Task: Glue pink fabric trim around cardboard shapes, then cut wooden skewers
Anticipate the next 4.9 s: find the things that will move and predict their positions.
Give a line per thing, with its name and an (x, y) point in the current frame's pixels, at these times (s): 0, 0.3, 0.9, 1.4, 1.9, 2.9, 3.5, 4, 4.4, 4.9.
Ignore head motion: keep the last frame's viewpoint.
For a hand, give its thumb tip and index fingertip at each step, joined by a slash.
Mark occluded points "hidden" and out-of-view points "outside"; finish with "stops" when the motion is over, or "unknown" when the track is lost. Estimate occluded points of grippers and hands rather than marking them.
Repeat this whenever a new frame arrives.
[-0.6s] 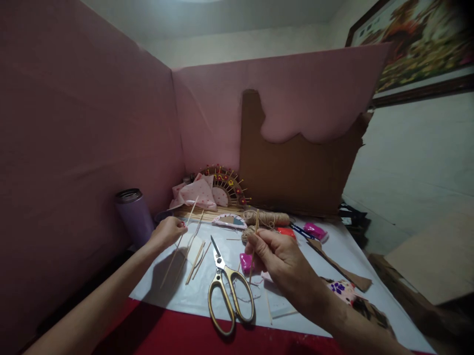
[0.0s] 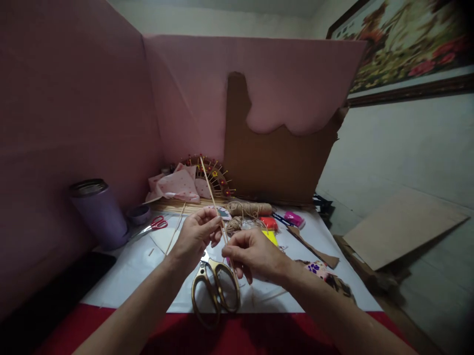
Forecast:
long wooden skewer: (217, 213) (238, 199) (254, 166) (230, 166) (242, 161) (217, 222) (215, 224) (216, 228) (219, 228) (231, 221)
short wooden skewer piece: (230, 259) (240, 232) (232, 223) (223, 226) (226, 227) (219, 262) (220, 260) (223, 265) (223, 264) (242, 185)
left hand: (226, 217)/(218, 219) (224, 225)/(234, 237) (208, 229)/(233, 228) (208, 230)/(238, 232) (206, 229)/(234, 229) (224, 233)/(223, 246) (224, 233)/(223, 244) (225, 234)/(227, 247) (226, 234)/(229, 243) (230, 242)/(232, 253)
right hand: (218, 249)/(229, 262) (231, 222)/(241, 236) (215, 248)/(218, 259) (214, 252)/(217, 267) (214, 252)/(218, 268) (213, 268)/(221, 277) (219, 263)/(225, 276) (225, 248)/(222, 258) (235, 235)/(234, 246) (231, 241)/(228, 250)

